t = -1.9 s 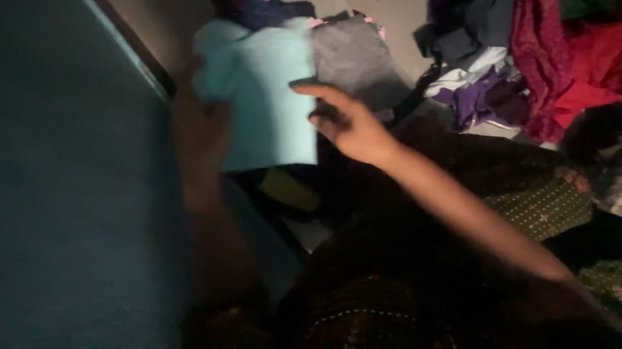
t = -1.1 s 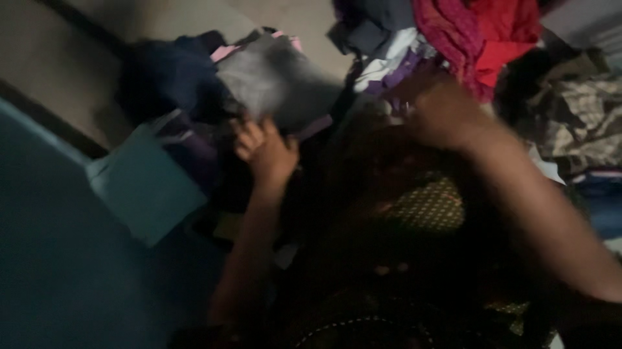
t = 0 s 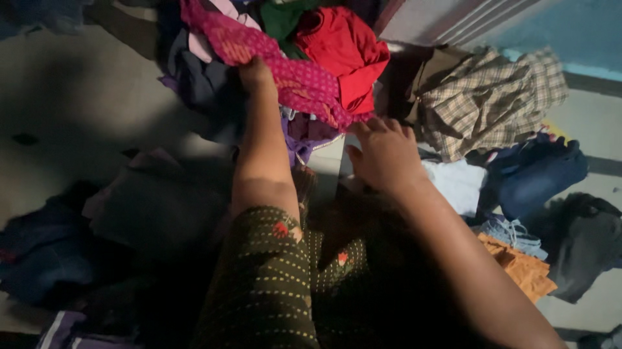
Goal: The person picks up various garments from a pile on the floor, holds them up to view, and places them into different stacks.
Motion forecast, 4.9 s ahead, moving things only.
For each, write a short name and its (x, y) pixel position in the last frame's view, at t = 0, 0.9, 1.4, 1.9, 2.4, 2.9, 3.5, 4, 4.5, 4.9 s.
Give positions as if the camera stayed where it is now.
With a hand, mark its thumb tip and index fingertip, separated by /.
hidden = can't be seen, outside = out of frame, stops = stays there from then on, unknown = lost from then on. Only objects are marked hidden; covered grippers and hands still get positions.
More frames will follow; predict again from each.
magenta patterned garment: (277, 70) (356, 126) (365, 124) (369, 154) (375, 142) (370, 116) (361, 119) (372, 112) (402, 151) (366, 181)
left hand: (258, 45)/(247, 56) (328, 82)/(340, 75) (350, 106)/(332, 57) (337, 112)/(343, 101) (314, 96)/(309, 54) (295, 76)/(285, 42) (272, 70)/(273, 30) (259, 87)/(264, 84) (318, 121)/(329, 128) (363, 132)/(368, 135)
right hand: (350, 150)/(353, 127) (398, 86)/(352, 84) (390, 87)/(378, 85) (418, 96)/(413, 94) (485, 104)/(459, 104) (481, 70)/(479, 57) (451, 120)/(445, 81) (488, 68)/(495, 60) (476, 82)/(468, 77) (409, 140)/(383, 132)

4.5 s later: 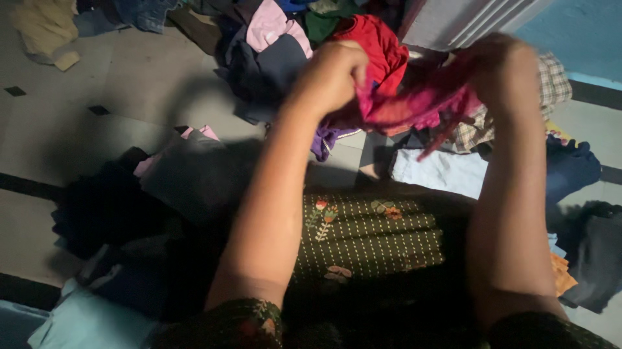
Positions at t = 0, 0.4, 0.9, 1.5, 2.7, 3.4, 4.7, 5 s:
magenta patterned garment: (413, 102) (382, 118) (366, 108) (389, 88) (425, 89) (474, 91) (376, 99) (374, 107)
left hand: (348, 75)/(357, 80) (383, 85)/(387, 84) (400, 66)/(388, 43) (414, 108)/(402, 59) (439, 147)/(414, 64) (415, 116)/(426, 110) (335, 22)/(323, 24) (319, 22)/(305, 26)
right hand: (469, 59)/(463, 54) (419, 87)/(399, 80) (403, 78)/(403, 39) (452, 57)/(433, 45) (515, 72)/(482, 33) (551, 50)/(542, 35) (397, 64)/(387, 59) (368, 137)/(362, 117)

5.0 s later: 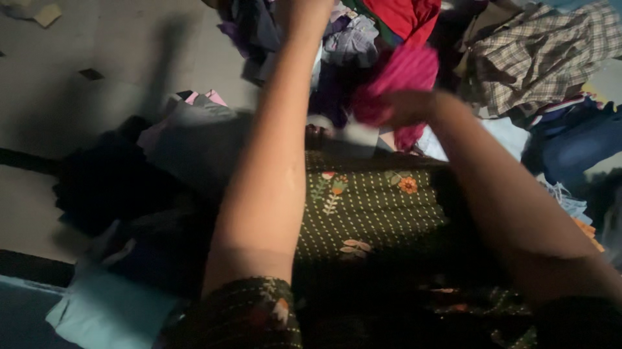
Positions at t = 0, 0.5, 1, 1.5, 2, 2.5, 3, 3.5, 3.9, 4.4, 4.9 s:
magenta patterned garment: (400, 87) (377, 150) stops
grey printed pants: (352, 39) (373, 36) (394, 34) (417, 31) (504, 63) hidden (598, 52) hidden outside (555, 68) hidden
left hand: outside outside (378, 19)/(370, 12) (387, 32)/outside outside outside outside (447, 11)/outside (450, 40)/outside outside outside
right hand: (386, 121)/(381, 99) (361, 112)/(351, 101) (341, 54)/(338, 41) (426, 33)/(413, 26) outside outside outside outside outside (462, 15)/outside (493, 34)/outside

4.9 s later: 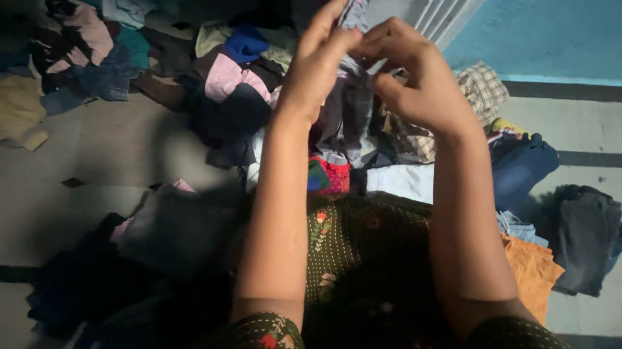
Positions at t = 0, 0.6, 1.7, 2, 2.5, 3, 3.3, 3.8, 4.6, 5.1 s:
grey printed pants: (350, 97) (426, 71) (467, 108) (394, 69) (411, 84) (412, 79) (404, 68) (422, 96) (423, 89) (409, 122)
left hand: (348, 40)/(354, 1) (436, 57)/(416, 10) (320, 37)/(371, 37) (327, 25)/(365, 15) (396, 59)/(418, 57) (402, 78)/(413, 79) (396, 71)/(410, 74) (411, 84)/(421, 86) (405, 99)/(416, 89) (399, 61)/(433, 49)
right hand: (387, 77)/(367, 57) (474, 20)/outside outside/(585, 106) (464, 124)/(456, 125) (407, 78)/(420, 65) (433, 63)/(436, 59) (419, 91)/(413, 82) (462, 52)/(467, 56) (463, 72)/(464, 65) (385, 88)/(390, 88)

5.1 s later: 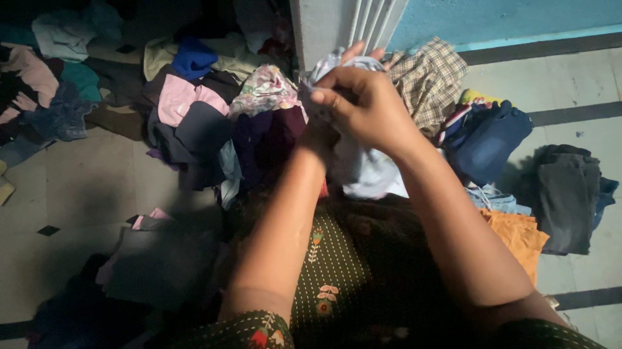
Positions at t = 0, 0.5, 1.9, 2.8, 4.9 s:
grey printed pants: (355, 121) (367, 104) (363, 98) (390, 77) (370, 94)
left hand: (335, 61)/(367, 43) (348, 72)/(360, 71) (337, 67)/(343, 64) (355, 54)/(350, 50) (337, 97)/(330, 91)
right hand: (320, 95)/(326, 93) (389, 36)/(389, 42) (380, 47)/(383, 52) (420, 40)/(418, 23) unknown

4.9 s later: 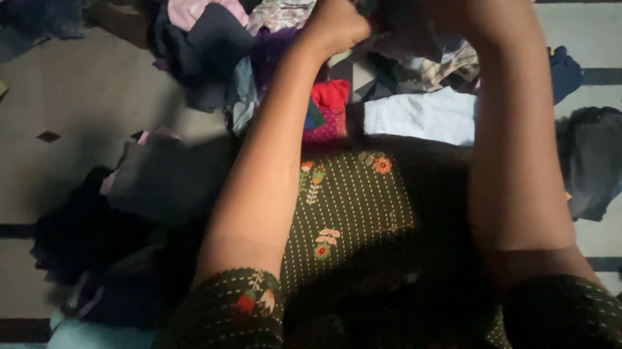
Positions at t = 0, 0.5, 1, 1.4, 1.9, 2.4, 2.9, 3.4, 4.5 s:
grey printed pants: (403, 27) (394, 36) (240, 138) (103, 274) (123, 303) stops
dark maroon garment: (298, 51) (298, 51) (298, 51) (298, 51) (298, 51) (298, 51) (330, 40) (345, 22) (457, 1)
left hand: (369, 25)/(361, 16) (331, 49)/(319, 47) (143, 244)/(116, 234) outside (210, 199)/(189, 191) (333, 84)/(330, 77) (320, 73)/(308, 75) outside/(336, 6) (363, 8)/(357, 1)

